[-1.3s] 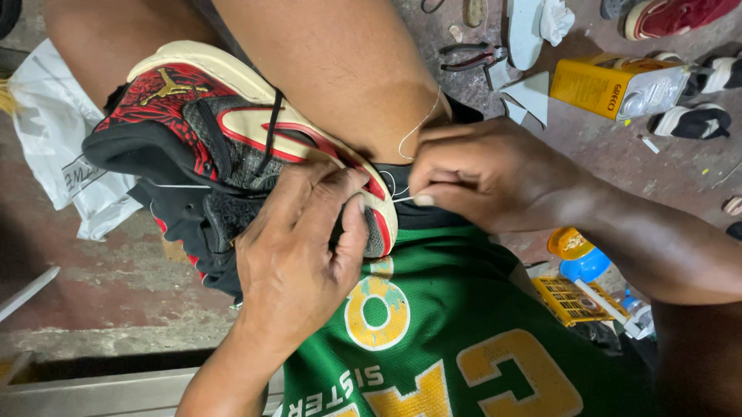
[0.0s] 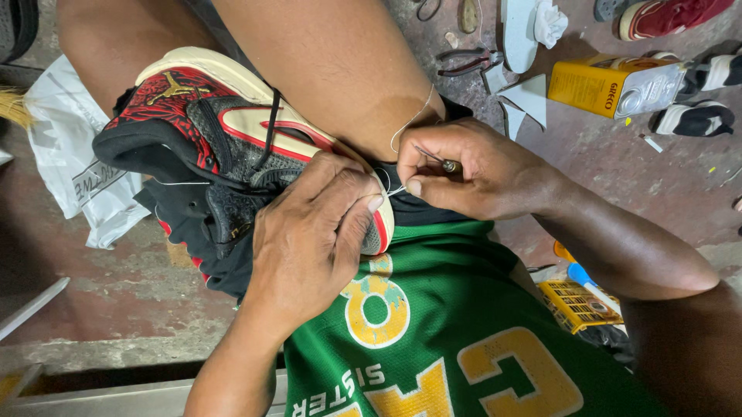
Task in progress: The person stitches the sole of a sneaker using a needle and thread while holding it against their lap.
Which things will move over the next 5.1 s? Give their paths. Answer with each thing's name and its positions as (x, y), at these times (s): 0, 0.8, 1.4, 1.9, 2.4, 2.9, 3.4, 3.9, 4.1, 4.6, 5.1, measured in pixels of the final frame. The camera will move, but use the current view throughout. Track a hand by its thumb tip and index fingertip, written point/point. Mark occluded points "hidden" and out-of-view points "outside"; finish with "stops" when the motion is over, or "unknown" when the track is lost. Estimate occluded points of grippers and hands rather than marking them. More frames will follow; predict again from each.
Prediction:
red, black and cream sneaker: (243, 141) (245, 137) (229, 139) (234, 139) (237, 140) (242, 147) (248, 159) (249, 154) (257, 154) (257, 159) (248, 162)
metal-tipped stitching awl: (446, 164) (443, 163) (445, 178) (440, 192) (435, 205) (431, 217) (446, 200) (415, 201) (420, 201) (413, 208) (402, 214)
white thread: (393, 190) (395, 188) (387, 204) (394, 140) (399, 162) (385, 177) (399, 195) (181, 203) (201, 199) (388, 198) (383, 200)
left hand: (372, 198)/(372, 187) (369, 189)/(364, 181) (326, 208)/(325, 146) (405, 239)/(375, 144) (419, 243)/(368, 132) (415, 233)/(351, 119) (183, 204)/(178, 188) (39, 182)/(32, 231) (22, 194)/(32, 218) (239, 219)/(227, 215) (252, 205)/(241, 186)
right hand: (415, 189)/(419, 189) (413, 187)/(412, 182) (421, 207)/(416, 200) (388, 223)/(387, 204) outside (453, 223)/(437, 204) (424, 230)/(415, 179) (370, 227)/(381, 185) (378, 226)/(388, 185) (369, 233)/(377, 188) (362, 242)/(366, 190)

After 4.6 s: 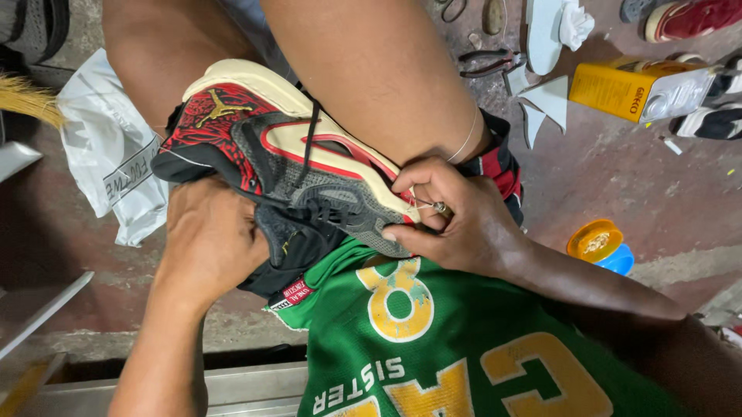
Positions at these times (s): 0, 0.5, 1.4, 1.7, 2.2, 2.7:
red, black and cream sneaker: (285, 155) (277, 157) (268, 157) (271, 155) (271, 159) (282, 159)
metal-tipped stitching awl: (438, 207) (428, 213) (429, 211) (470, 187) (376, 235) (401, 213)
white thread: (414, 197) (409, 198) (420, 214) (423, 208) (407, 169) (451, 152)
left hand: (263, 215)/(252, 210) (277, 200)/(267, 182) (277, 202)/(270, 182) (282, 237)/(272, 198) (303, 227)/(285, 183) (265, 232)/(264, 206)
right hand: (393, 231)/(403, 186) (387, 240)/(393, 188) (422, 228)/(442, 210) (445, 213)/(464, 218) (345, 236)/(373, 237) (357, 212)/(389, 216)

